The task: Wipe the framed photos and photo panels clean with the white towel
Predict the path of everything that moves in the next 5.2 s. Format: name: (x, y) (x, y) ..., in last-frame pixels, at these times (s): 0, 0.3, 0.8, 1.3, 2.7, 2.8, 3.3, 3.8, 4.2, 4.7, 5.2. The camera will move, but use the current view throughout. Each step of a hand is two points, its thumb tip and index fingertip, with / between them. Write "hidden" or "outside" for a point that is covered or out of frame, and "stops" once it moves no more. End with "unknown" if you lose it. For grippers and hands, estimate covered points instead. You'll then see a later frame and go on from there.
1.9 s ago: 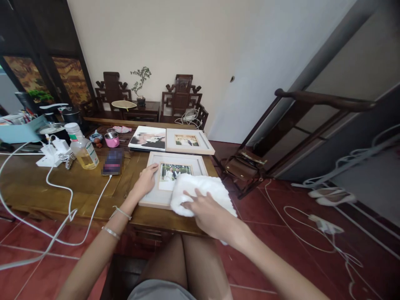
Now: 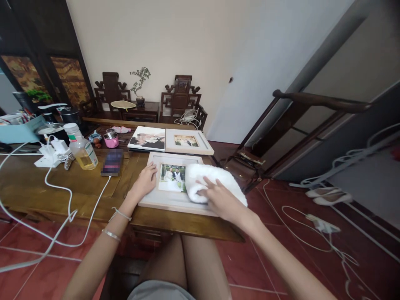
white towel: (212, 184) (208, 188) (172, 175) (172, 154) (206, 163) (207, 166) (212, 194) (203, 168) (206, 209) (199, 161) (203, 179)
left hand: (154, 175)/(159, 172) (157, 174)/(160, 169) (155, 169)/(155, 158) (150, 179)/(163, 171) (150, 179)/(162, 170) stops
right hand: (209, 192)/(194, 186) (209, 200)/(190, 191) (171, 193)/(156, 190) (175, 163)/(162, 158) (205, 173)/(193, 167) (205, 175)/(193, 171) (214, 207)/(195, 203) (198, 179)/(188, 174) (211, 223)/(188, 215) (196, 172)/(185, 167) (219, 196)/(197, 187)

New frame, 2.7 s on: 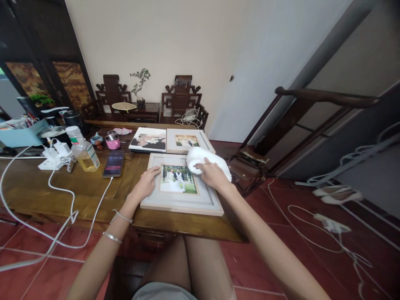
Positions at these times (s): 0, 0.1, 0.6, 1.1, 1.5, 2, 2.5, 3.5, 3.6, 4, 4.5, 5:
white towel: (208, 163) (209, 166) (214, 195) (204, 169) (208, 210) (200, 161) (205, 179) (200, 172) (199, 159) (206, 192) (198, 159) (202, 206)
right hand: (207, 173)/(194, 167) (207, 176)/(194, 171) (216, 208)/(197, 203) (200, 180)/(189, 175) (214, 224)/(190, 216) (198, 173)/(186, 167) (221, 197)/(199, 188) (201, 185)/(185, 175) (198, 173)/(185, 164) (210, 209)/(186, 203) (199, 174)/(184, 164) (211, 224)/(181, 215)

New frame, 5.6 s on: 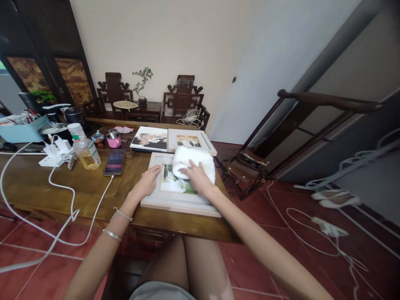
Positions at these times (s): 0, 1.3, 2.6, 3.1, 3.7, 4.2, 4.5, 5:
white towel: (194, 164) (191, 212) (208, 174) (175, 159) (219, 196) (201, 163) (201, 172) (194, 183)
right hand: (197, 177)/(179, 171) (205, 239)/(171, 227) (213, 188)/(193, 182) (172, 170)/(160, 167) (229, 216)/(200, 206) (202, 177)/(186, 166) (202, 185)/(185, 179) (204, 197)/(178, 189)

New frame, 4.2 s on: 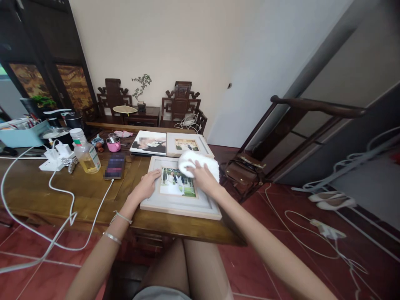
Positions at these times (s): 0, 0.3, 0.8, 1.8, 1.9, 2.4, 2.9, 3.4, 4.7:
white towel: (199, 166) (198, 175) (192, 185) (197, 178) (195, 168) (188, 201) (176, 163) (190, 195) (200, 192)
left hand: (151, 183)/(164, 173) (152, 182)/(163, 172) (153, 180)/(162, 172) (151, 182)/(163, 172) (151, 182)/(163, 172) (153, 181)/(162, 172) (159, 174)/(160, 163) (158, 174)/(161, 168) (151, 181)/(162, 171)
right hand: (199, 179)/(185, 169) (200, 187)/(183, 182) (202, 199)/(177, 192) (199, 192)/(181, 182) (195, 182)/(180, 173) (199, 216)/(170, 212) (176, 176)/(161, 170) (190, 209)/(169, 207) (206, 209)/(184, 203)

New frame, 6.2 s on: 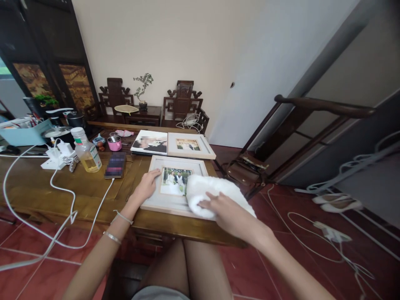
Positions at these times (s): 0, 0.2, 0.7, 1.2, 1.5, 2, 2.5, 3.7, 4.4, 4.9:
white towel: (216, 198) (213, 206) (190, 173) (193, 167) (172, 172) (213, 190) (207, 188) (202, 191) (202, 191) (203, 198)
light wooden frame with green garden wedding photo: (179, 183) (179, 183) (179, 183) (179, 183) (179, 183) (179, 183) (173, 179) (192, 137) (190, 140) (190, 140)
left hand: (152, 180)/(163, 173) (152, 181)/(163, 173) (152, 180)/(162, 171) (156, 175)/(163, 168) (152, 169)/(152, 158) (153, 175)/(150, 165) (149, 171)/(149, 177) unknown
right hand: (223, 213)/(197, 206) (223, 224)/(193, 212) (190, 187)/(175, 178) (190, 181)/(176, 172) (172, 187)/(155, 183) (227, 210)/(209, 207) (223, 201)/(213, 201) (213, 141)/(213, 145) (212, 149)/(211, 144) (199, 179)/(201, 177)

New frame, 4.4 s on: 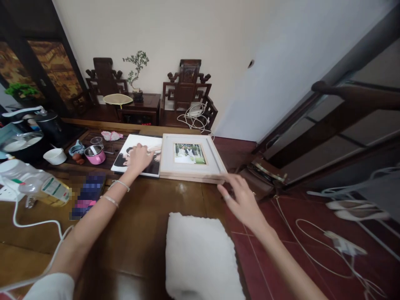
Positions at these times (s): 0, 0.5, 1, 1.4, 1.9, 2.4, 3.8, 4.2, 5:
white towel: (201, 257) (201, 269) outside outside (191, 268) (176, 258) (124, 221) (120, 231) (123, 208)
white photo panel with couple close-up: (139, 155) (126, 163) (106, 177) (133, 262) (153, 241) (163, 251) stops
right hand: (219, 187)/(217, 174) (197, 238)/(200, 226) (212, 286)/(210, 268) outside/(269, 280) (216, 265)/(209, 237) (196, 270)/(205, 232) (185, 236)/(184, 225) (184, 234)/(185, 223) (183, 236)/(183, 221)

